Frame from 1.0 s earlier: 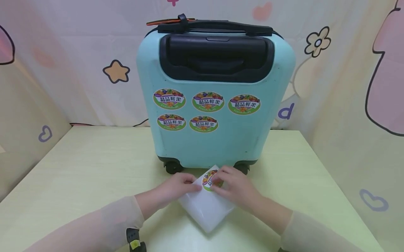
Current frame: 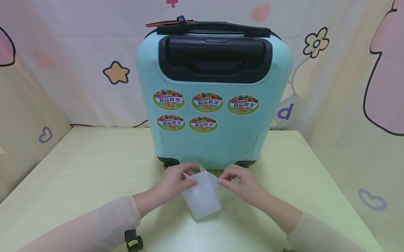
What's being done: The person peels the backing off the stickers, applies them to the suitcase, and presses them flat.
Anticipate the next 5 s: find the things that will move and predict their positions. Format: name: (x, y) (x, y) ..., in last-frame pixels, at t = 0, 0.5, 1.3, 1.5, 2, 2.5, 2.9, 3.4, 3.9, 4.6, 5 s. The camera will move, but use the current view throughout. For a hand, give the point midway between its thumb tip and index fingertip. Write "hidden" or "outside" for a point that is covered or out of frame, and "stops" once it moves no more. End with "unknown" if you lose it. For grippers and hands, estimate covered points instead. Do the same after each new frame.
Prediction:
oval fruit sticker: (211, 178) (221, 175) (221, 166) (213, 166) (213, 164) (213, 162) (213, 161) (213, 161) (215, 159) (228, 146) (234, 138)
left hand: (201, 172) (199, 172) (214, 173) (220, 174) (220, 172) (216, 170) (206, 160) (205, 159) (203, 159) (209, 123) (220, 96)
right hand: (219, 180) (231, 172) (231, 166) (224, 166) (221, 167) (218, 169) (225, 163) (223, 162) (227, 161) (238, 149) (246, 140)

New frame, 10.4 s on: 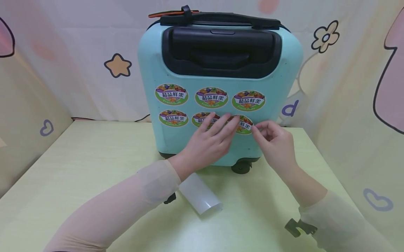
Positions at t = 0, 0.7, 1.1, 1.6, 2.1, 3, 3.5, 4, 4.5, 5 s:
left hand: (234, 131) (237, 130) (237, 138) (240, 130) (239, 139) (243, 131) (240, 139) (232, 109) (219, 82) (214, 83)
right hand: (251, 130) (251, 129) (251, 129) (251, 129) (252, 128) (253, 129) (253, 131) (250, 136) (226, 143) (214, 138)

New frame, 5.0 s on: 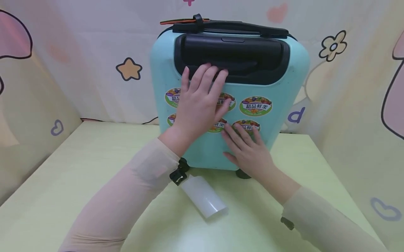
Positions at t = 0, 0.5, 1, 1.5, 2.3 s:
right hand: (224, 141) (226, 140) (236, 136) (243, 137) unknown

